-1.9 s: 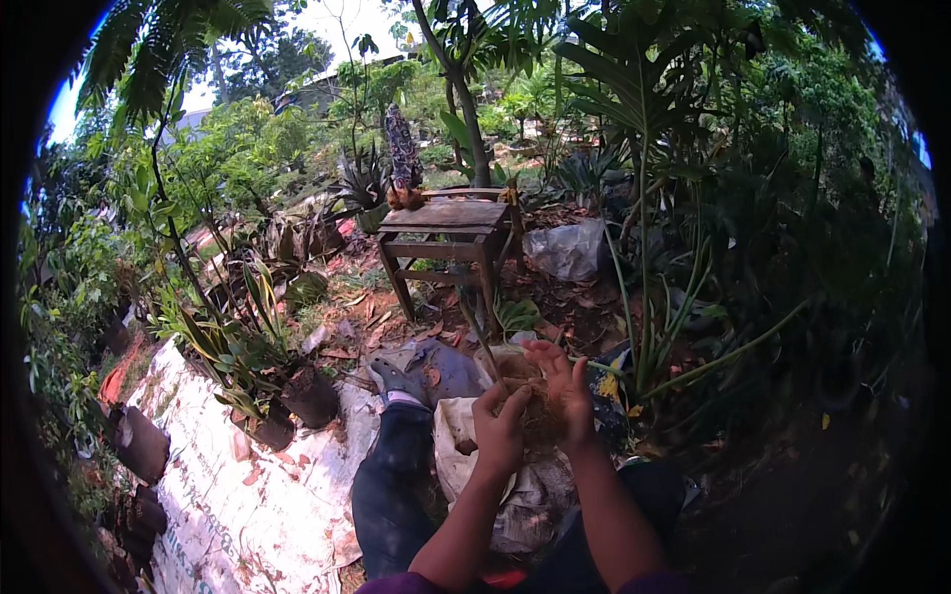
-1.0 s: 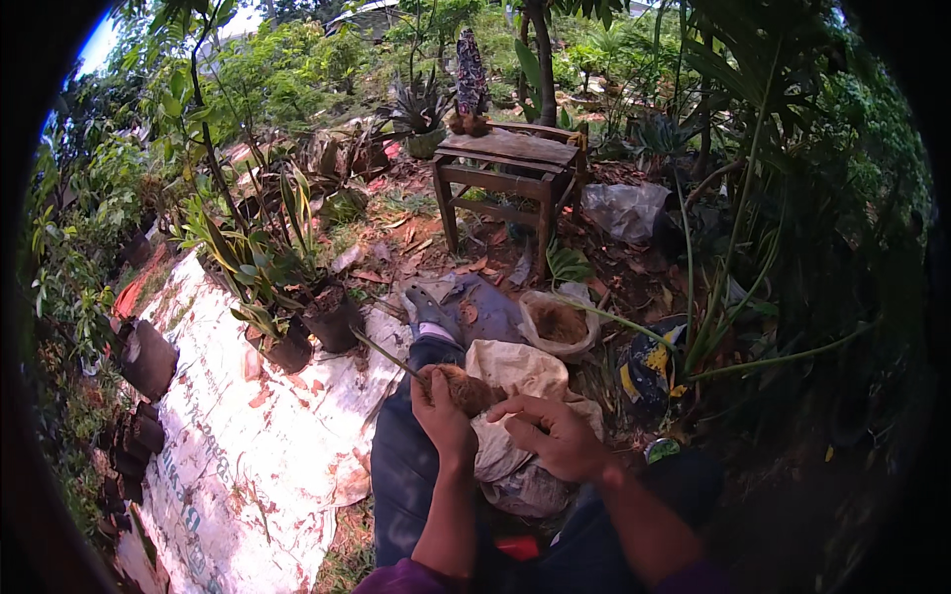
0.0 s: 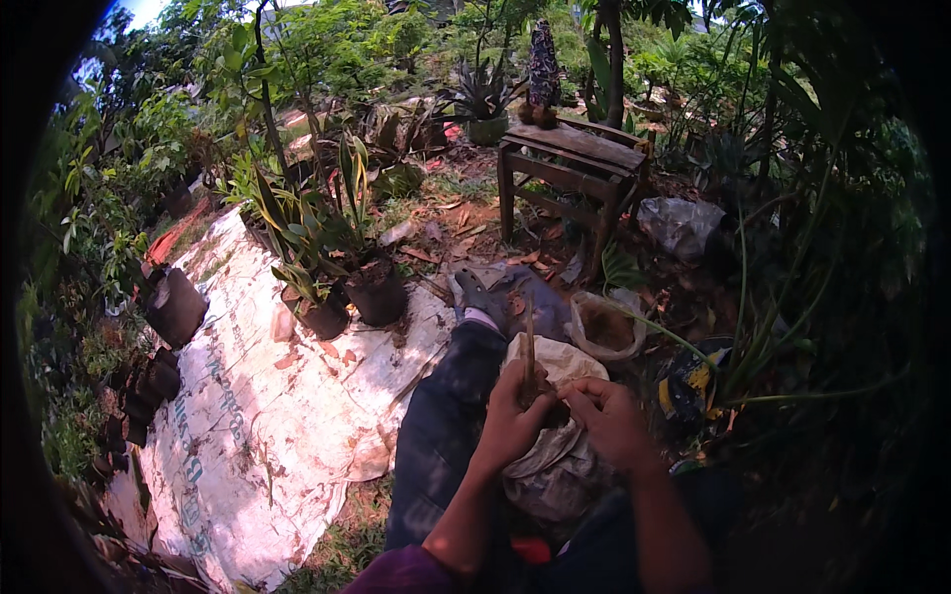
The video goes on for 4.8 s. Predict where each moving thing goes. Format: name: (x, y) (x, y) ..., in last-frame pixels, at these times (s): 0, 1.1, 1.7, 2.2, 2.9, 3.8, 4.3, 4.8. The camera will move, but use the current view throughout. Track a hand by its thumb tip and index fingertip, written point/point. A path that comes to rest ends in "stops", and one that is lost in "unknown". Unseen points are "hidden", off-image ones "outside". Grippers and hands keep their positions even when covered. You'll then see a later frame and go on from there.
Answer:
brown fiber ball with plant stem: (541, 402) (522, 398) (497, 378) (496, 399) (514, 410) (498, 368) (538, 398) (539, 395)
left hand: (545, 393)/(540, 376) (530, 390)/(524, 383) (468, 362)/(481, 355) (476, 395)/(497, 365) (516, 428)/(520, 379) (473, 371)/(495, 345) (551, 416)/(536, 384) (520, 415)/(539, 359)
right hand: (570, 393)/(560, 402) (588, 363)/(573, 369) (532, 425)/(524, 420) (558, 428)/(559, 424) (577, 398)/(579, 400) (554, 406)/(553, 398) (580, 395)/(580, 387) (574, 392)/(580, 384)

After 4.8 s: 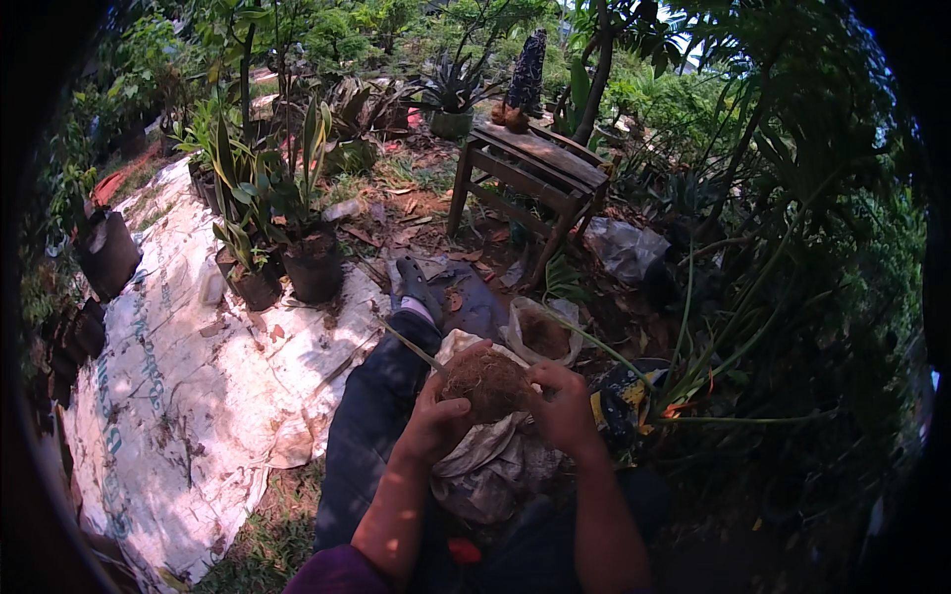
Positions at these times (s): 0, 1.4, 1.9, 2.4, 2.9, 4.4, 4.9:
brown fiber ball with plant stem: (483, 386) (448, 353) (469, 377) (509, 408) (488, 385) (445, 366) (464, 369)
left hand: (467, 403)/(485, 350) (444, 374)/(447, 330) (489, 397)/(472, 354) (495, 384)/(511, 381) (438, 385)/(493, 349) (422, 381)/(449, 345) (476, 392)/(468, 354)
right hand: (516, 387)/(522, 380) (483, 414)/(478, 408) (530, 383)/(531, 376) (562, 366)/(565, 361) (531, 383)/(527, 371) (495, 400)/(496, 396) (493, 402)/(491, 396)

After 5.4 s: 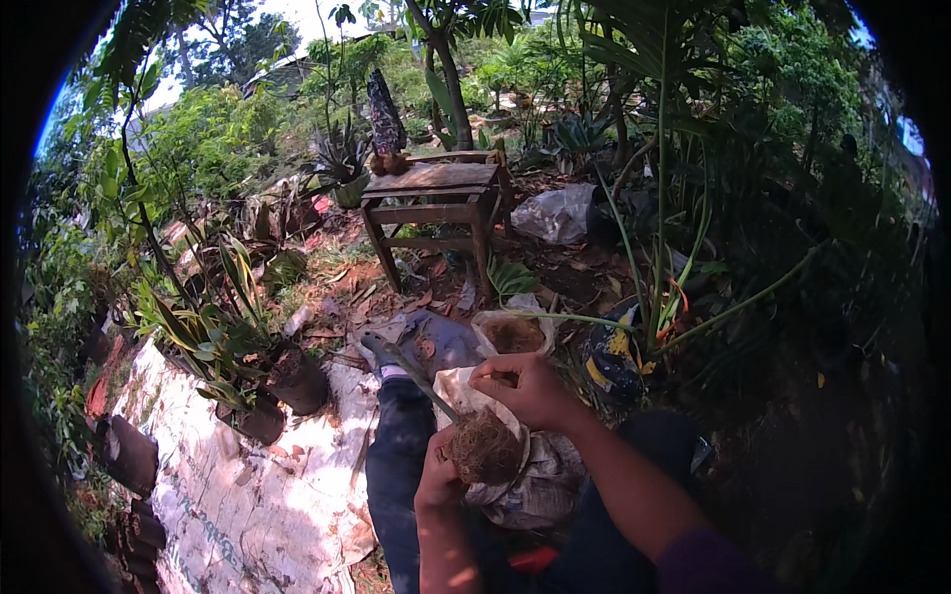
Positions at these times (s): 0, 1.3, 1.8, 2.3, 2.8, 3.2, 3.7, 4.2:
brown fiber ball with plant stem: (484, 448) (481, 430) (424, 422) (403, 406) (458, 433) (468, 436) (482, 394) (534, 377)
left hand: (450, 461)/(486, 417) (437, 424)/(483, 402) (388, 432)/(426, 396) (410, 424)/(402, 399) (469, 436)/(461, 415) (450, 451)/(458, 409) (452, 404)/(456, 343) (495, 399)/(479, 422)
right hand: (478, 387)/(479, 383) (494, 399)/(490, 397) (466, 401)/(464, 386) (462, 426)/(473, 419) (478, 419)/(484, 413) (469, 400)/(457, 394) (495, 399)/(463, 369) (520, 406)/(534, 360)

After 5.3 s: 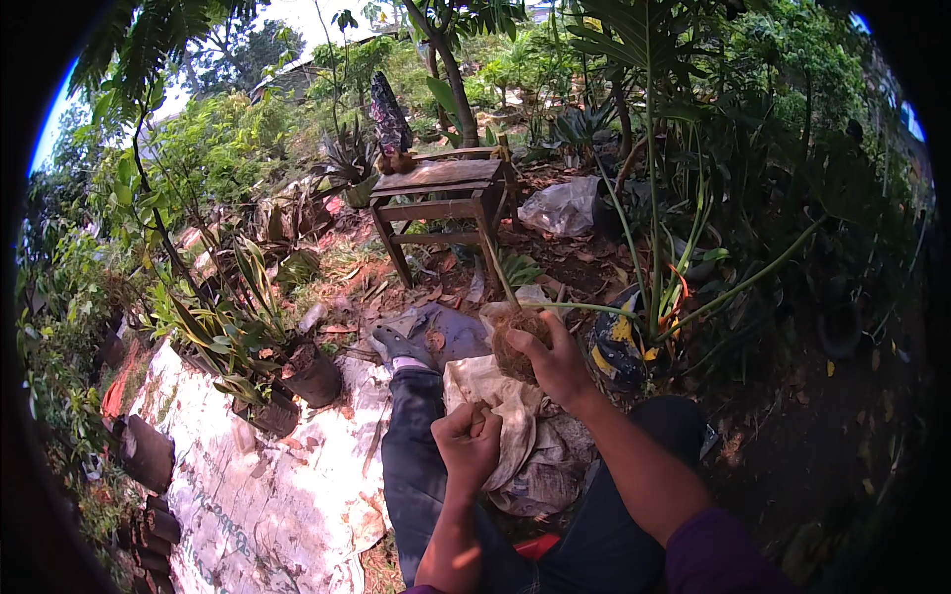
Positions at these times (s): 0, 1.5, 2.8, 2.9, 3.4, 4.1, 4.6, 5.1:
brown fiber ball with plant stem: (522, 343) (550, 319) (570, 340) (578, 345) (587, 390) (618, 309) (541, 273) (442, 187)
left hand: (485, 413)/(469, 438) (518, 341)/(520, 324) (481, 352)/(480, 349) (491, 340)/(485, 334) (519, 369)/(520, 362) (570, 357)/(563, 295) (546, 321)/(534, 281) (452, 277)/(442, 258)
right hand: (517, 326)/(521, 315) (528, 338)/(557, 287) (550, 374)/(541, 319) (558, 384)/(542, 323) (570, 412)/(552, 371) (610, 293)/(597, 294) (560, 304)/(568, 288) (452, 190)/(462, 178)

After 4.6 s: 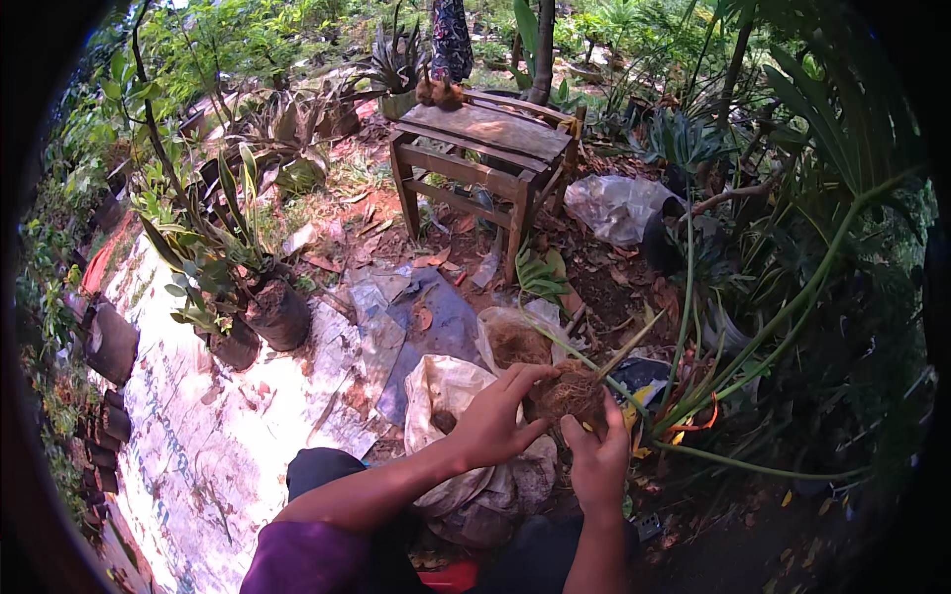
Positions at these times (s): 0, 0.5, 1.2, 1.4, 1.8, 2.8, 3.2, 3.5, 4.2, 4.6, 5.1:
brown fiber ball with plant stem: (569, 395) (497, 161) (480, 104) (477, 101) (473, 102) (477, 109) (473, 90) (480, 98) (472, 100) stops
left hand: (549, 423)/(556, 368) (458, 281)/(454, 251) (448, 284)/(446, 259) (460, 283)/(458, 259) (463, 276)/(462, 256) (428, 327)/(417, 289) (431, 335)/(419, 292) (428, 330)/(421, 292) (428, 329)/(418, 296) (427, 371)/(427, 363) (457, 430)/(464, 409)
right hand: (574, 413)/(593, 382) (498, 159)/(515, 147) (470, 126)/(490, 89) (466, 126)/(490, 88) (463, 125)/(482, 90) (468, 120)/(496, 99) (467, 92)/(486, 73) (478, 105)/(490, 86) (452, 211)/(469, 173) (478, 415)/(482, 404) (494, 484)/(499, 477)

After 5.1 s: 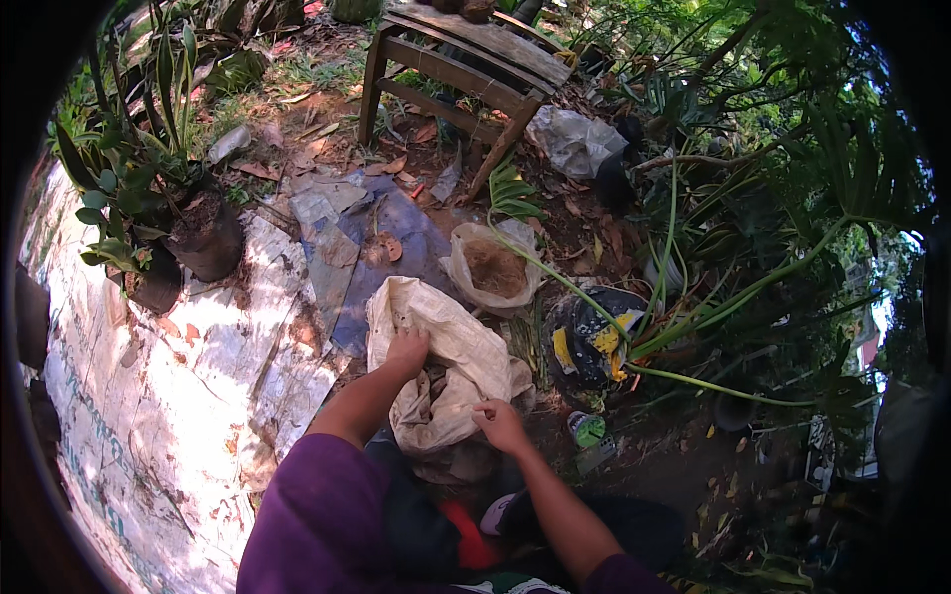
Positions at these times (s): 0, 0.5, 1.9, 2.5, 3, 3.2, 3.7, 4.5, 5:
off-white woven sack: (446, 371) (438, 382) (529, 436) (543, 434) (510, 456) (484, 452) (517, 448) (548, 443) (546, 440)
plastic cup with green lid: (587, 429) (587, 429) (587, 429) (587, 429) (587, 429) (587, 429) (576, 426) (650, 445) (656, 443)
left hand: (416, 358)/(422, 334) (491, 328)/(502, 347) (430, 436)/(455, 407) (408, 432)/(437, 387) (449, 405)/(444, 382) (446, 401)/(438, 384) (489, 412)/(493, 395) (497, 422)/(510, 402) (505, 416)/(513, 399)
right hand: (473, 415)/(475, 407) (489, 400)/(484, 394) (535, 439)/(544, 413) (526, 397)/(520, 386) (502, 416)/(510, 384) (575, 395)/(595, 368) (555, 437)/(599, 414) (635, 445)/(660, 453) (621, 442)/(645, 451)

